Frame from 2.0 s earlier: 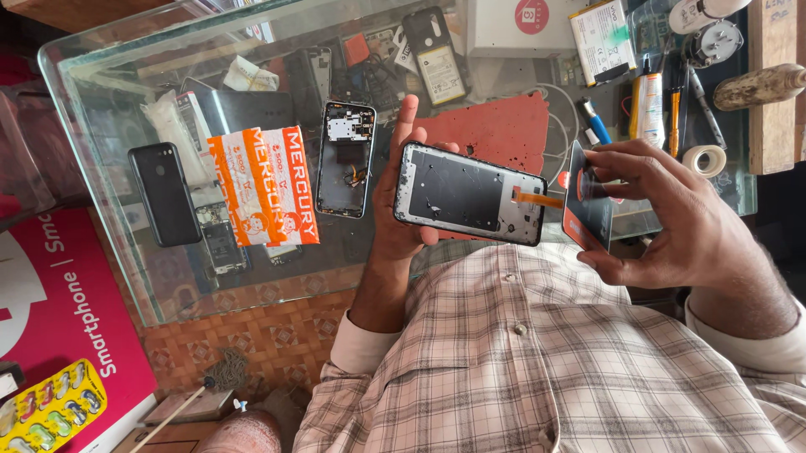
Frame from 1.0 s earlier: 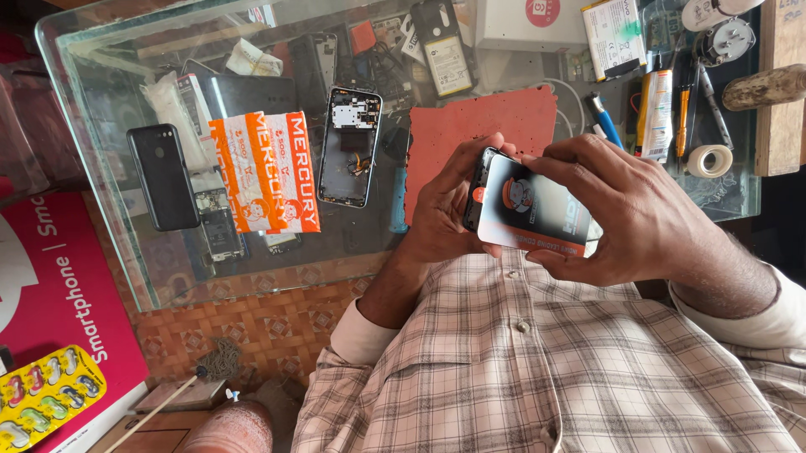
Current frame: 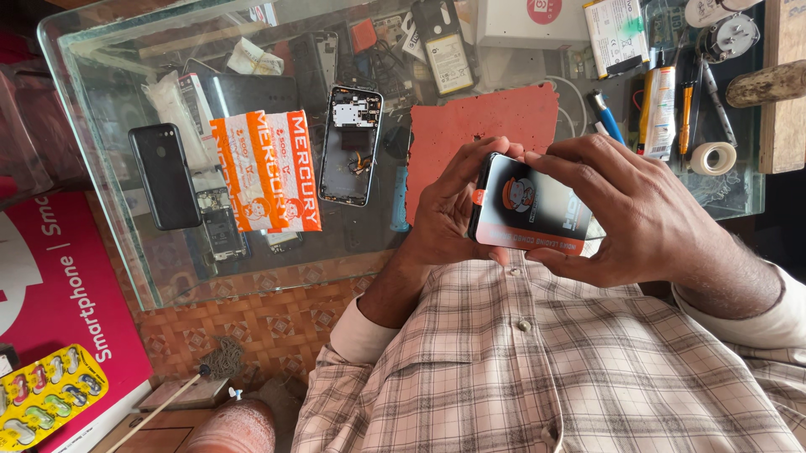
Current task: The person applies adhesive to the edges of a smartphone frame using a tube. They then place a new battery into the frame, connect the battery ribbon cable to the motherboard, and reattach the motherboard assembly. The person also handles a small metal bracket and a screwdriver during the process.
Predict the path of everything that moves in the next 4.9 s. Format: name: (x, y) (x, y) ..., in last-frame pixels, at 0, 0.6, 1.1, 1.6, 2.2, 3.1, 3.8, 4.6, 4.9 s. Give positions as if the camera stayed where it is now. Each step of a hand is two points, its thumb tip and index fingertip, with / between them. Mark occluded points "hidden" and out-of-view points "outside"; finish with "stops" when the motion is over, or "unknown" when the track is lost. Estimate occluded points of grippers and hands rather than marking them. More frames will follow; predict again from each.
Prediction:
smartphone frame with motherboard: hidden hidden hidden hidden hidden hidden hidden (482, 190) (488, 151)
replacement screen with printed HD+ film: (535, 206) (542, 212) (541, 219) (542, 224) (529, 199) (486, 176) (485, 180) (479, 172) hidden
left hand: (508, 267)/(499, 145) (510, 274)/(508, 148) (510, 284)/(512, 156) (508, 289)/(512, 162) (498, 251)/(493, 132) (407, 159)/(461, 121) (399, 164)/(456, 125) (409, 154)/(446, 127) (391, 167)/(433, 164)
right hand: (536, 259)/(534, 155) (536, 260)/(522, 196) (538, 265)/(521, 204) (539, 270)/(519, 208) (524, 264)/(510, 183) (537, 213)/(542, 216) (534, 240)/(575, 214) (533, 223)/(560, 176) (545, 151)/(551, 136)

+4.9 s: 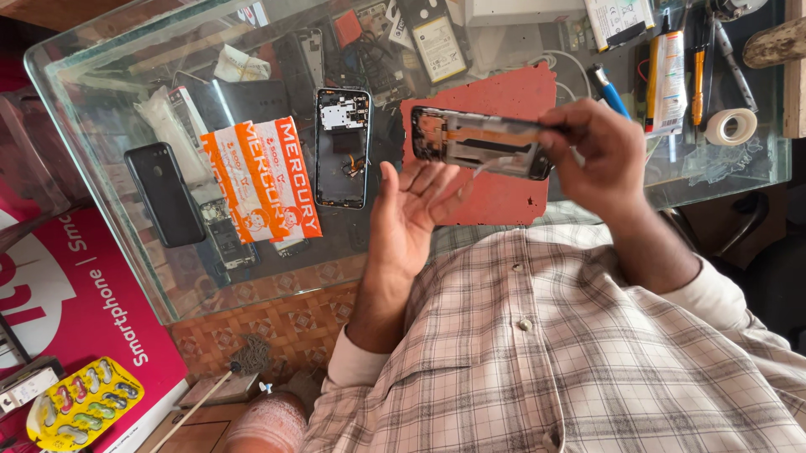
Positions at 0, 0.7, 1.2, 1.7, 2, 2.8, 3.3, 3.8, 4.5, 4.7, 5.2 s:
left hand: (381, 167)/(426, 159) (464, 179)/(451, 123) (470, 178)/(451, 143) (436, 158)/(439, 148) (437, 158)/(439, 149) (439, 157)/(440, 151) (439, 154)/(439, 147) (433, 170)/(448, 155) (440, 171)/(453, 155) (441, 171)/(453, 154) (447, 164)/(449, 154)
right hand: (542, 137)/(547, 120) (533, 118)/(540, 88) (487, 172)/(480, 148) (477, 170)/(462, 158) (474, 171)/(460, 156) (471, 173)/(458, 162) (471, 179)/(491, 178) (526, 167)/(518, 148) (479, 176)/(471, 149) (474, 179)/(464, 153) (464, 184)/(464, 167)

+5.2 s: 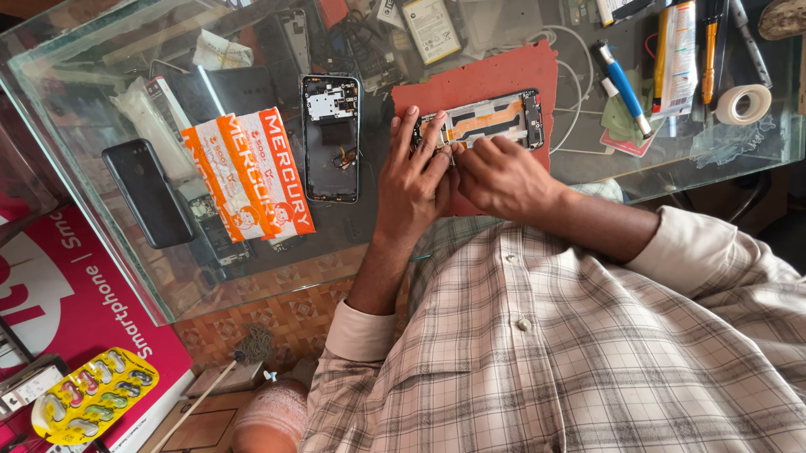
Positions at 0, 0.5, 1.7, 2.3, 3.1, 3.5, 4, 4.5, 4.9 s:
white phone battery with green tab: (626, 9) (626, 9) hidden (489, 133) (486, 135) (484, 134) (491, 128) stops
left hand: (445, 159)/(446, 148) (441, 158)/(442, 151) (477, 145)/(468, 98) (483, 168)/(458, 100) (481, 168)/(433, 102) (481, 165)/(439, 107) (474, 169)/(455, 129) (465, 167)/(460, 146) (466, 163)/(462, 146)
right hand: (464, 179)/(463, 161) (489, 169)/(485, 136) unknown

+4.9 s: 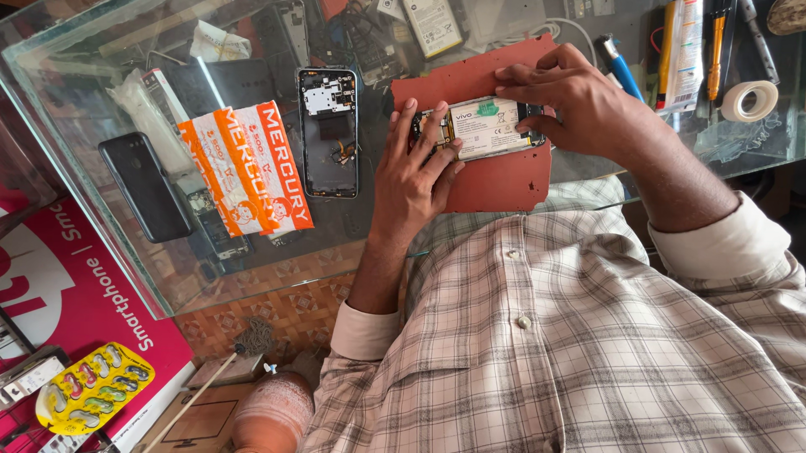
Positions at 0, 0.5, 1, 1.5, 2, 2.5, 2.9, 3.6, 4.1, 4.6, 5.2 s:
right hand: (520, 130)/(498, 91) (457, 106)/(460, 95) (445, 123)/(457, 103) (452, 125)/(455, 104) stops

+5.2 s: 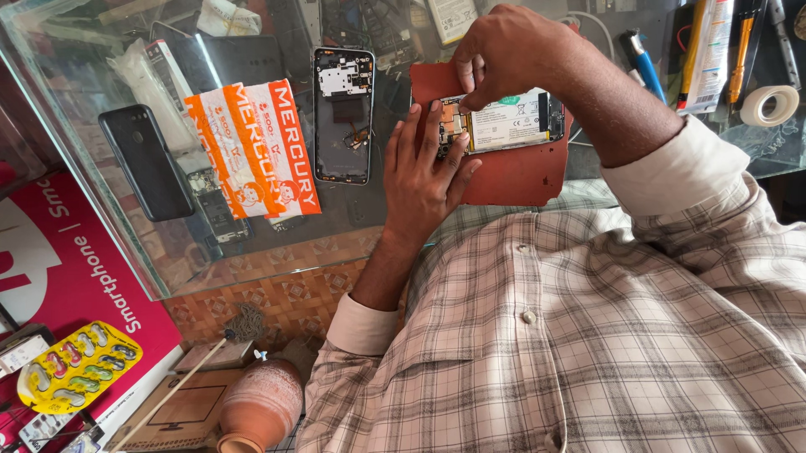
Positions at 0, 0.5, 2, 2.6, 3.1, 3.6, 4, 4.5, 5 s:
smartphone frame with motherboard: (496, 123) (495, 124) (487, 132) (488, 156) stops
replacement screen with printed HD+ film: hidden hidden (483, 129) (493, 152) stops
white phone battery with green tab: (509, 122) (508, 124) (497, 140) hidden hidden hidden hidden hidden hidden
left hand: (477, 161)/(464, 135) (478, 161)/(463, 135) (469, 119)/(453, 70) (485, 125)/(473, 108) (493, 125)/(479, 104) (495, 126)/(481, 105) (494, 125)/(482, 105) stops
right hand: (469, 109)/(475, 90) (470, 116)/(470, 87) (506, 155)/(498, 128) (520, 154)/(519, 157) (522, 157)/(523, 159) stops

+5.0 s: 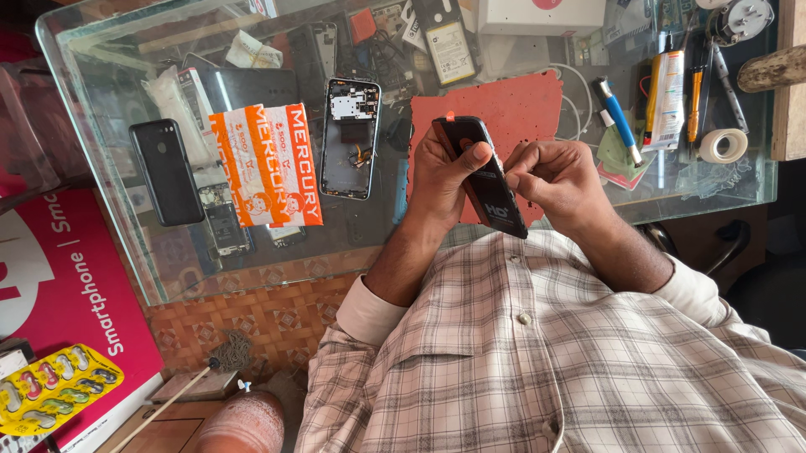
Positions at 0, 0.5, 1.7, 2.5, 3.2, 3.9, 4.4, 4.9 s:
smartphone frame with motherboard: (480, 176) (481, 176) (476, 159) (492, 145) stops
replacement screen with printed HD+ film: (485, 177) (486, 178) (477, 157) hidden hidden hidden hidden hidden
yellow and white adhesive tube: (665, 98) (665, 98) (665, 98) (665, 98) (644, 99) (494, 200) (500, 207) (500, 207)
blue screwdriver: (620, 121) (620, 121) (620, 121) (620, 121) (620, 121) (618, 88) (630, 117) (630, 117)
small white piece: (606, 118) (606, 118) (606, 118) (606, 118) (606, 118) (571, 166) (542, 205) (539, 204)
left hand: (484, 149)/(476, 137) (485, 149)/(475, 135) (472, 132)/(466, 121) (476, 176)/(475, 147) (518, 186)/(500, 129) (526, 192)/(494, 204) (524, 200)/(499, 200) (528, 205)/(504, 199)
right hand: (511, 181)/(515, 184) (512, 182)/(516, 183) (499, 177)/(510, 152) (493, 181)/(490, 163) (626, 115)/(647, 89) (587, 133)/(585, 123) (546, 205)/(547, 189) (541, 207)/(542, 189)

